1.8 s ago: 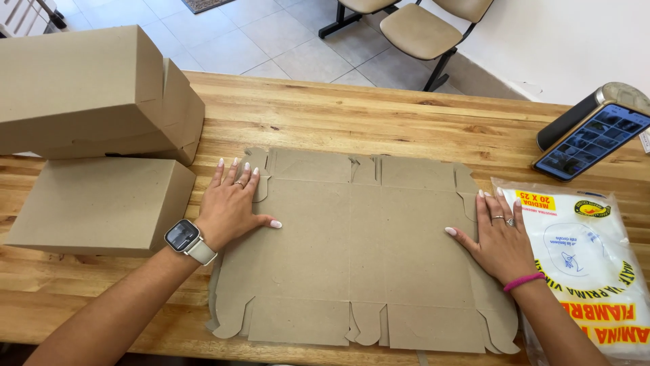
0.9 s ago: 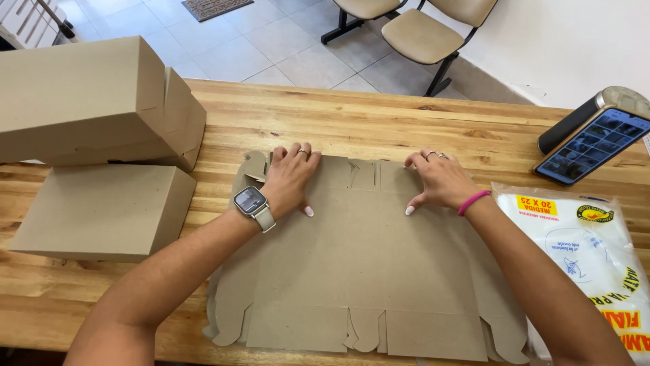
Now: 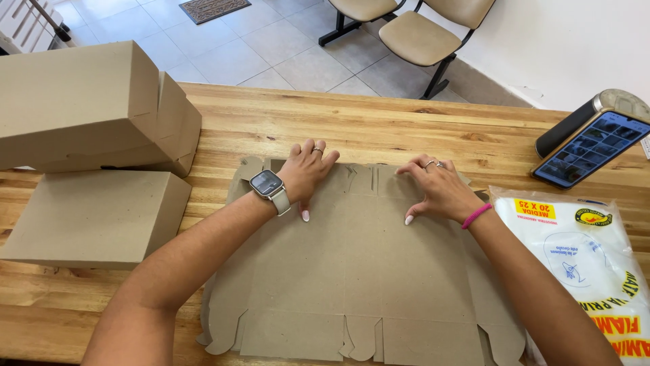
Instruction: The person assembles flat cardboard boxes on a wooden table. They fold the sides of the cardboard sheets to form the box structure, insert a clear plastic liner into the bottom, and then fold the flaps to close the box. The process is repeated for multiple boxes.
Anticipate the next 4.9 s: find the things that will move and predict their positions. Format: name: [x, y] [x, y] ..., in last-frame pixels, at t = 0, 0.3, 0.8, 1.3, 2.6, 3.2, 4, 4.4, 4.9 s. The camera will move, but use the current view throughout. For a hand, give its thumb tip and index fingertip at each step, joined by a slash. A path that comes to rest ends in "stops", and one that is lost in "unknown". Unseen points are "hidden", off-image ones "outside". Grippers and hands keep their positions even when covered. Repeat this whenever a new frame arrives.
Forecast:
brown cardboard box blank: [363, 256] [362, 256] [362, 253] [350, 251] [356, 251] [356, 251] [354, 250] [353, 246] [354, 245]
left hand: [299, 221]/[330, 162] [299, 223]/[321, 167] [301, 224]/[310, 160] [309, 193]/[324, 164] [323, 240]/[307, 181] [351, 214]/[333, 175] [300, 235]/[293, 200] [289, 351]/[308, 296] outside/[310, 293]
right hand: [406, 225]/[400, 174] [405, 225]/[396, 175] [368, 180]/[357, 166] [349, 177]/[347, 155] [395, 235]/[401, 191] [361, 185]/[371, 145] [408, 268]/[418, 215] [400, 355]/[388, 298] [423, 324]/[408, 316]

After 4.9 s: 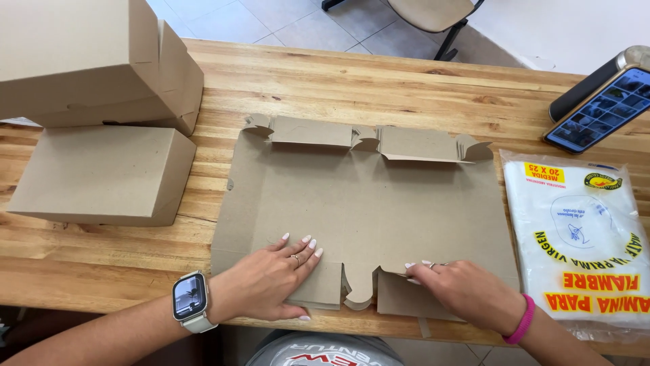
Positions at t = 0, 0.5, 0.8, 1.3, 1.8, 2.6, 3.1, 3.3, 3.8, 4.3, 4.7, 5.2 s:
brown cardboard box blank: [363, 208] [368, 200] [365, 198] [369, 197] [364, 196] [365, 194] [369, 195] [366, 194] stops
left hand: [309, 319]/[320, 252] [319, 224]/[325, 214] [371, 229]/[380, 197] [304, 235]/[326, 207] [313, 238]/[334, 210] [236, 259]/[248, 231] [251, 228]/[247, 195] [244, 232]/[252, 193] [345, 286]/[360, 278] [367, 244]/[369, 201] [385, 240]/[389, 198] [347, 238]/[367, 207]
right hand: [430, 282]/[415, 275] [406, 223]/[406, 220] [364, 218]/[373, 191] [430, 249]/[419, 209] [395, 265]/[394, 202] [376, 284]/[355, 253] [364, 298]/[351, 257] [346, 298]/[354, 250] [364, 292]/[365, 252] [383, 234]/[375, 219] [385, 241]/[385, 201] [455, 284]/[450, 218]

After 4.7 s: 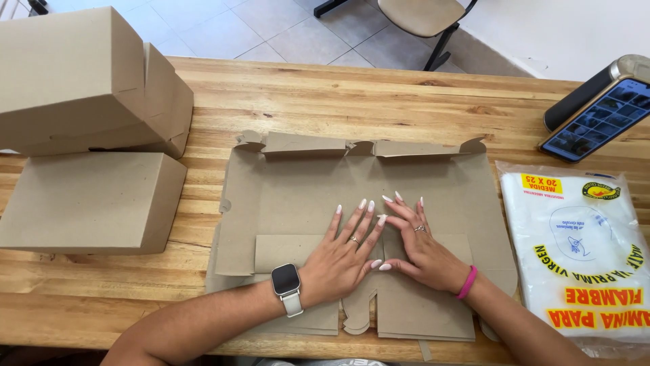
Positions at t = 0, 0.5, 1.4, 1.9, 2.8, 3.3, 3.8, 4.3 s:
brown cardboard box blank: [360, 210] [358, 211] [341, 221] [339, 220] [342, 224] [335, 228] [359, 240] [360, 237]
left hand: [382, 262]/[385, 219] [344, 261]/[363, 229] [439, 260]/[442, 245] [443, 265]/[449, 237] [430, 284]/[405, 290] [425, 276]/[409, 282] [436, 283]/[427, 247] [435, 177]/[440, 177]
right hand: [382, 262]/[381, 221] [455, 304]/[448, 236] [462, 289]/[465, 250] [457, 285]/[485, 245] [489, 298]/[485, 295] [451, 279]/[457, 283] [479, 327]/[469, 288] [498, 182]/[492, 178]

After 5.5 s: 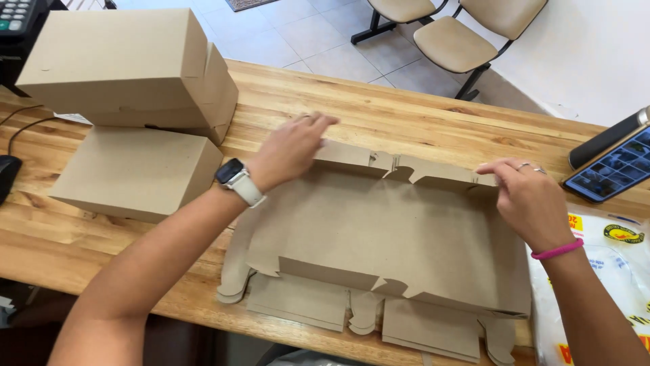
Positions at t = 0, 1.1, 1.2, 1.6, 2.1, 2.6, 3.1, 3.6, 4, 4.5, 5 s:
brown cardboard box blank: [391, 232] [390, 231] [392, 230] [398, 234] [386, 229] [381, 232] [387, 235] [388, 219] [387, 218] [397, 218] [406, 218]
left hand: [322, 140]/[335, 122] [298, 153]/[294, 154] [300, 152]/[296, 154] [315, 154]/[319, 155] [269, 167]/[294, 165] [274, 248]/[256, 253] [290, 259]/[286, 249] [279, 244]/[278, 191] [312, 215]/[335, 189] [358, 211]/[373, 205] [366, 224]/[384, 205]
right hand: [506, 181]/[482, 174] [340, 161]/[347, 166] [338, 164]/[343, 165] [343, 166]/[346, 165] [344, 190]/[341, 159] [320, 266]/[309, 259] [317, 270]/[320, 244] [383, 315]/[390, 247] [417, 306]/[427, 311] [419, 303]/[430, 308] [421, 326]/[409, 254]

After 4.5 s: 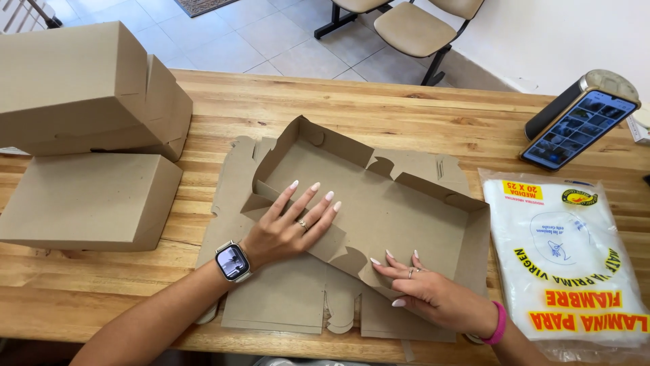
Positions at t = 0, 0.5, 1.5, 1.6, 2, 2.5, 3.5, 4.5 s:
brown cardboard box blank: [368, 216] [377, 214] [381, 221] [382, 218] [381, 210] [386, 205] [373, 223] [370, 224]
left hand: [324, 215]/[338, 207] [335, 226]/[351, 205] [372, 272]/[366, 278] [386, 271]/[374, 269] [383, 265]/[377, 264] [399, 281]/[393, 277] [392, 161]/[395, 153] [413, 173]/[409, 170]
right hand: [397, 298]/[408, 301] [401, 320]/[383, 250] [428, 282]/[420, 281] [425, 282]/[416, 285] [428, 297]/[418, 260] [424, 290]/[433, 278] [440, 187]/[438, 182] [451, 189]/[449, 183]

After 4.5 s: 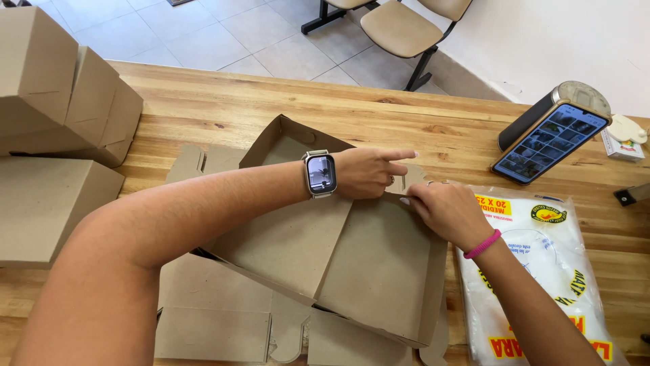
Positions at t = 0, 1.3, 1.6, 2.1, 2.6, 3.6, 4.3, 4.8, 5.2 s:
brown cardboard box blank: [333, 236] [327, 237] [327, 233] [325, 234] [331, 232] [340, 205] [345, 214] [351, 216] [350, 214]
clear plastic liner sheet: hidden hidden hidden hidden hidden hidden [529, 274] [412, 331] [372, 235]
left hand: [375, 183]/[373, 179] [365, 166]/[367, 165] [358, 163]/[360, 166] [360, 173]/[355, 179] [375, 183]/[375, 185] [329, 313]/[358, 308] [362, 327]/[383, 319] [357, 309]/[340, 253] [350, 329]/[358, 241]
right hand: [415, 201]/[414, 194] [412, 200]/[405, 195] [410, 204]/[401, 199] [405, 208]/[401, 203] [405, 204]/[402, 198] [429, 268]/[414, 256] [532, 253]/[565, 230] [457, 272]/[482, 264] [414, 234]/[430, 233]

